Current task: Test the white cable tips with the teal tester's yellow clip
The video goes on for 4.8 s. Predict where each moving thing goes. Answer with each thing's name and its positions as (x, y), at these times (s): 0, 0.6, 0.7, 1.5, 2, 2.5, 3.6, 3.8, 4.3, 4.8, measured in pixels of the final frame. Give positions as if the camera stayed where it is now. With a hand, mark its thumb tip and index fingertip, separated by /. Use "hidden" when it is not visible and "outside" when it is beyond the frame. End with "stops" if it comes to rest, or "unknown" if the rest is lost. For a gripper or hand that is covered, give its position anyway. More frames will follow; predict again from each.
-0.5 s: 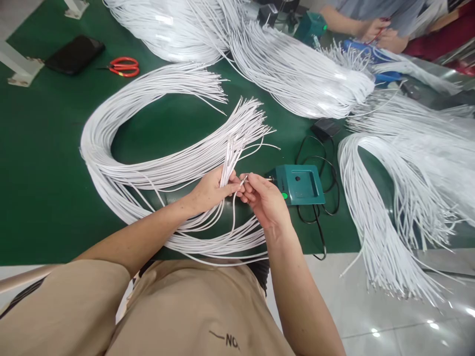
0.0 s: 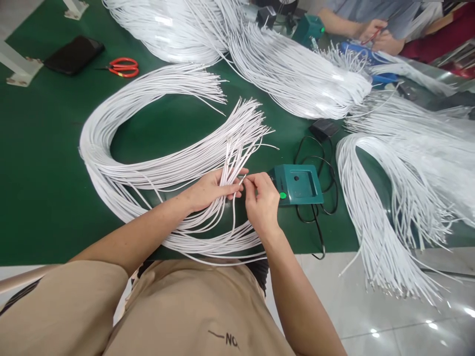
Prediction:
single white cable: (235, 210) (235, 209) (234, 209) (234, 209) (233, 194) (230, 196) hidden hidden hidden hidden
left hand: (243, 187)/(246, 171) (239, 185)/(239, 172) (240, 186)/(239, 172) (240, 188)/(238, 175) (240, 185)/(236, 170) (236, 179)/(234, 172) (239, 185)/(232, 179) (239, 187)/(232, 180) (240, 187)/(243, 169) (240, 186)/(241, 173)
right hand: (248, 180)/(242, 186) (260, 181)/(255, 181) (261, 181)/(256, 182) (276, 171)/(281, 157) (222, 218)/(222, 225) (225, 202)/(228, 215) (247, 162)/(238, 173) (242, 164)/(239, 178) (242, 175)/(240, 178) (256, 177)/(253, 175)

